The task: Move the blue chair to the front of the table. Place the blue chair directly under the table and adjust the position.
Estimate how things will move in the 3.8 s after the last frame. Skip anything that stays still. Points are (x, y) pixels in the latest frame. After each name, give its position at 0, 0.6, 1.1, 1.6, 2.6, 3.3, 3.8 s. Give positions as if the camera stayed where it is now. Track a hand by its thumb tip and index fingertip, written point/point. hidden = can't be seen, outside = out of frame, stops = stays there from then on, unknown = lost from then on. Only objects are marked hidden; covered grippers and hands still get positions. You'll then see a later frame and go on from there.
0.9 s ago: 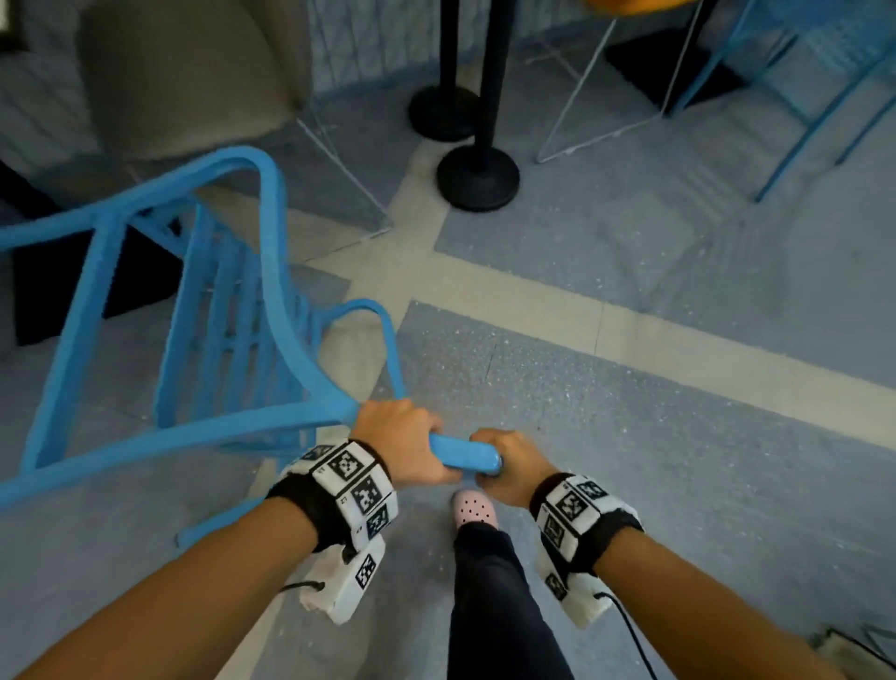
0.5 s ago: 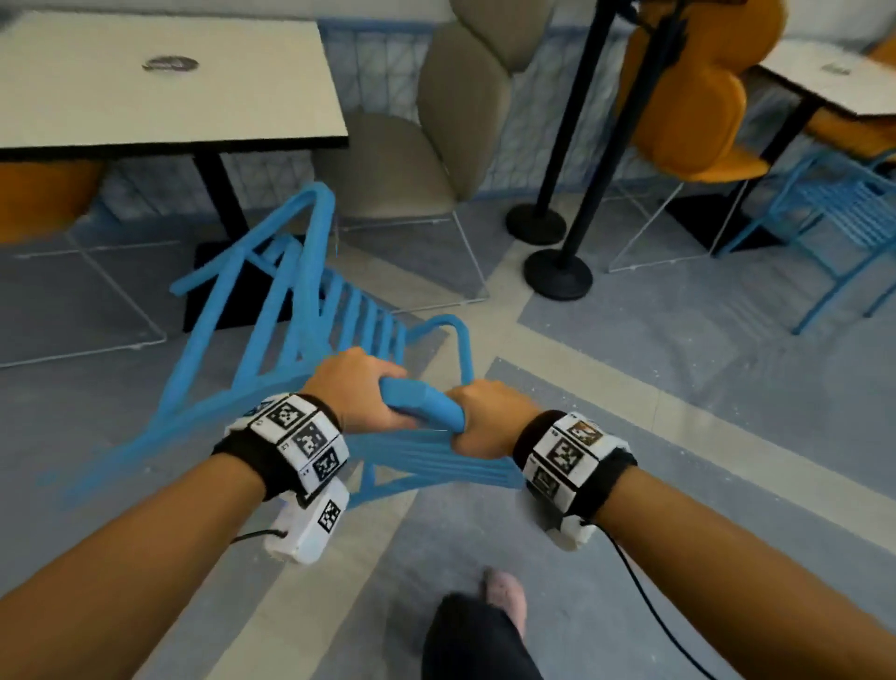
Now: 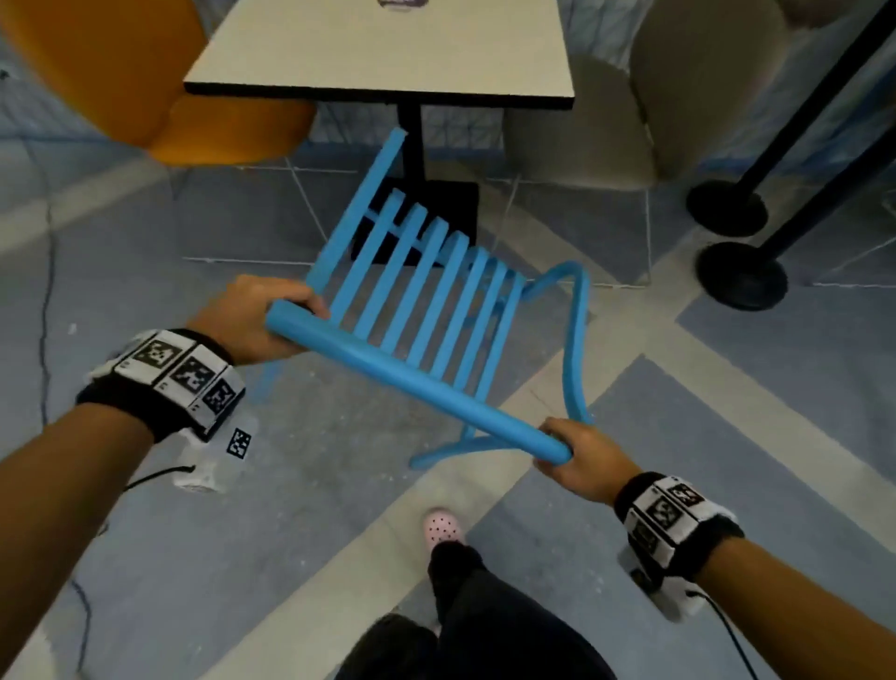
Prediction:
blue slatted armchair: (427, 308) (289, 289) (207, 303) (214, 321) (303, 218) (303, 198) (307, 193)
left hand: (318, 343)/(332, 324) (62, 318)/(75, 300) (99, 382)/(94, 352) (96, 385)/(107, 380) (192, 255)/(206, 261) (215, 246)/(211, 251) (242, 237)/(222, 231)
right hand: (532, 462)/(537, 449) (289, 373)/(295, 375) (286, 379)/(287, 370) (285, 415)/(298, 412) (419, 295)/(439, 282) (384, 252)/(434, 266) (387, 240)/(436, 247)

